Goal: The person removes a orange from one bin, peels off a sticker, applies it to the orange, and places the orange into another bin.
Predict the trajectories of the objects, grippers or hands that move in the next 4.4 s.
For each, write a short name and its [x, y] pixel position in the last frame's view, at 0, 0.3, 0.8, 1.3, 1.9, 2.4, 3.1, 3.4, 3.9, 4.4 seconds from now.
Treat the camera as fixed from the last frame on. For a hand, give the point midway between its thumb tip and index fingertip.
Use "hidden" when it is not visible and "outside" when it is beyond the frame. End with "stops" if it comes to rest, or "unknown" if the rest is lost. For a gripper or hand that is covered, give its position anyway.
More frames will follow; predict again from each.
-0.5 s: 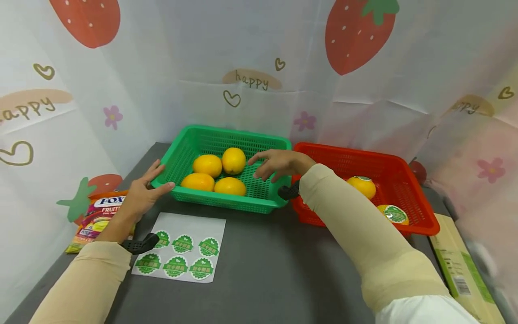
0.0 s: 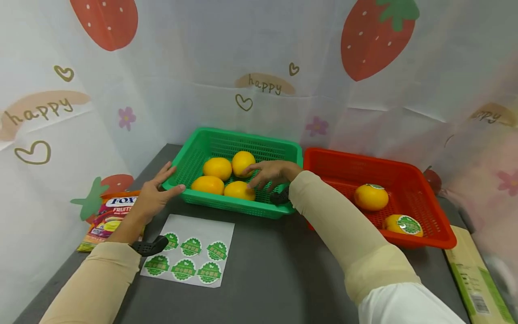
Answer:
orange: [240, 192] [239, 191] [251, 181] [283, 187] [297, 255] [298, 262] stops
round green sticker: [217, 251] [217, 251] [217, 251] [217, 251] [217, 251] [217, 251] [217, 251] [219, 244] [229, 236] [291, 259]
left hand: [182, 175] [182, 175] [182, 175] [182, 175] [181, 170] [221, 219] [221, 238] [221, 234] [227, 228] [286, 243]
right hand: [242, 180] [236, 185] [246, 177] [278, 185] [293, 245] [294, 250] stops

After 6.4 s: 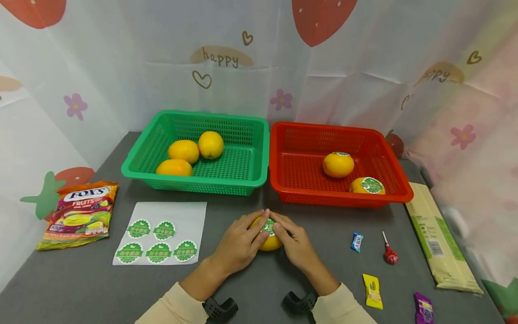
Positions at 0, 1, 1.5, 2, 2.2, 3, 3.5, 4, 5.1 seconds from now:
orange: [267, 234] [266, 235] [266, 234] [276, 236] [291, 204] [325, 180] [338, 185] stops
round green sticker: [268, 227] [265, 228] [264, 229] [274, 230] [287, 196] [326, 173] [337, 180] stops
left hand: [266, 220] [264, 223] [265, 226] [277, 223] [290, 196] [323, 175] [331, 181] [324, 165] [156, 152]
right hand: [268, 215] [316, 192] [382, 183] [385, 189] stops

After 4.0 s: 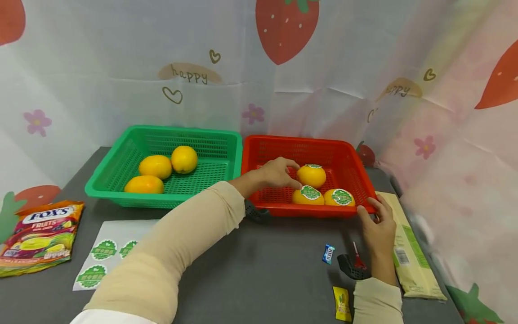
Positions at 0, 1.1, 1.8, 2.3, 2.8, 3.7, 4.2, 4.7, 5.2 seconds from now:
orange: [185, 159] [185, 159] [185, 159] [185, 159] [185, 159] [185, 159] [186, 166] [187, 169] [201, 166]
left hand: [295, 177] [121, 168] [115, 180] stops
right hand: [354, 198] [353, 199] [353, 187] [291, 137] [220, 137] [188, 152] [186, 162] [188, 166] [203, 164]

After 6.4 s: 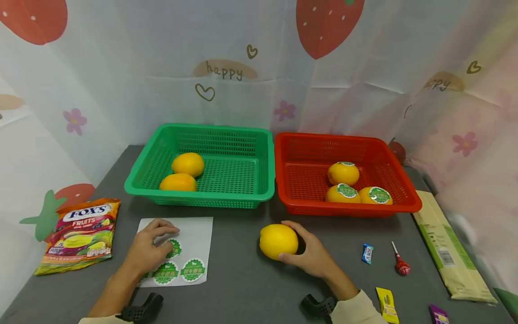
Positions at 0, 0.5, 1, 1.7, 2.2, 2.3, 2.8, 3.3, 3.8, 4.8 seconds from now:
round green sticker: [172, 248] [176, 243] [210, 234] [279, 238] [279, 237] [278, 236] [273, 232] [276, 232] [277, 232] [270, 234]
left hand: [177, 232] [181, 232] [212, 220] [279, 226] [279, 223] [278, 224] [274, 223] [274, 226] [273, 224] [275, 233]
right hand: [275, 232] [275, 232] [273, 233] [273, 234] [274, 231] [277, 228] [275, 225] [278, 218] [284, 219] [390, 194]

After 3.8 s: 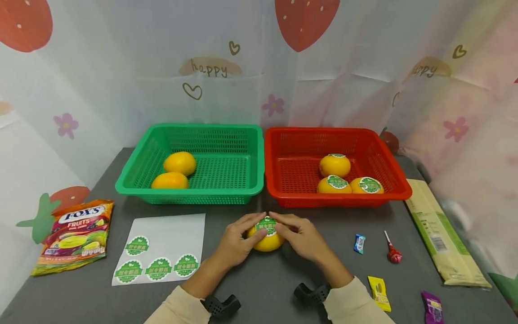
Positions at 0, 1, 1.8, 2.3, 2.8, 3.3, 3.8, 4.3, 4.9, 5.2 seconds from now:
orange: [266, 235] [262, 234] [337, 147] [362, 157] [349, 171] stops
round green sticker: [267, 226] [261, 229] [336, 139] [366, 150] [351, 163] stops
left hand: [264, 218] [266, 227] [333, 144] [358, 152] [345, 133] [280, 124] [204, 140] [137, 164] [133, 178] [134, 178]
right hand: [273, 212] [381, 184] [381, 185] [380, 187] [380, 186] [380, 186] [380, 186] [380, 185] [369, 151] [315, 128]

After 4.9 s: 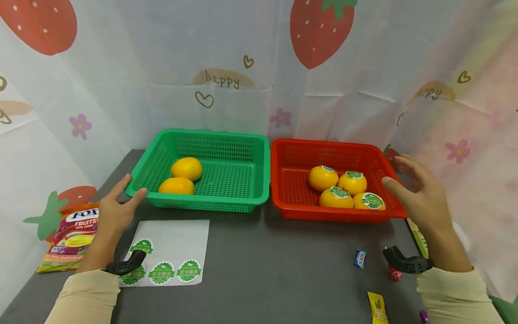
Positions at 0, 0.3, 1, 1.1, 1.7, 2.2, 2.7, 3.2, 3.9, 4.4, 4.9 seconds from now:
orange: [186, 169] [186, 169] [186, 169] [186, 169] [186, 169] [186, 170] [189, 171] [208, 161] [261, 248] stops
left hand: [141, 180] [142, 180] [142, 181] [142, 182] [141, 183] [140, 183] [141, 183] [141, 183] [141, 197] [154, 234] [151, 229]
right hand: [375, 167] [324, 142] [217, 152] [211, 156] [199, 162] [191, 164] [190, 167] [210, 160] [260, 238] stops

